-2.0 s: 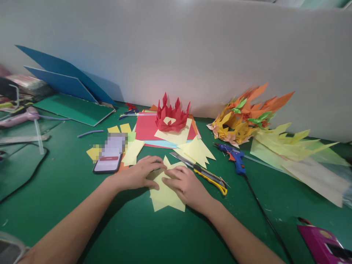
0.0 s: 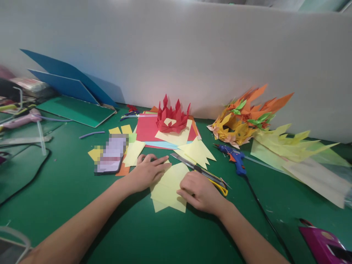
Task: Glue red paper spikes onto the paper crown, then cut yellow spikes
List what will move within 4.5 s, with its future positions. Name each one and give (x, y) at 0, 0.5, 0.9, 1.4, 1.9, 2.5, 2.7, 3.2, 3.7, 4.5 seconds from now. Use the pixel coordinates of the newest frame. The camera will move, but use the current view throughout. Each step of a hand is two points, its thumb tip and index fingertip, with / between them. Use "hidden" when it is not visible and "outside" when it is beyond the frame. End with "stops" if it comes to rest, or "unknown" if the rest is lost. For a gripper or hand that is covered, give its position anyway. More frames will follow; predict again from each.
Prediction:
folded pale yellow paper piece: (171, 186) (171, 187) (171, 187) (172, 179) (178, 161) (165, 182) (166, 181) (169, 180) (170, 177) (171, 174)
left hand: (164, 170)/(171, 167) (163, 173)/(176, 173) (160, 172)/(172, 170) (165, 166)/(166, 171) (160, 156)/(165, 160) (159, 165)/(166, 173) (160, 164)/(166, 169) (162, 169)/(171, 174) (165, 174)/(169, 175) (165, 177)/(170, 172)
right hand: (177, 190)/(183, 195) (180, 186)/(182, 195) (182, 176)/(181, 178) (183, 175)/(183, 183) (184, 173)/(187, 161) (179, 184)/(175, 183) (173, 200)/(169, 182) (179, 187)/(176, 190) (176, 183)/(176, 186) (176, 176)/(176, 178)

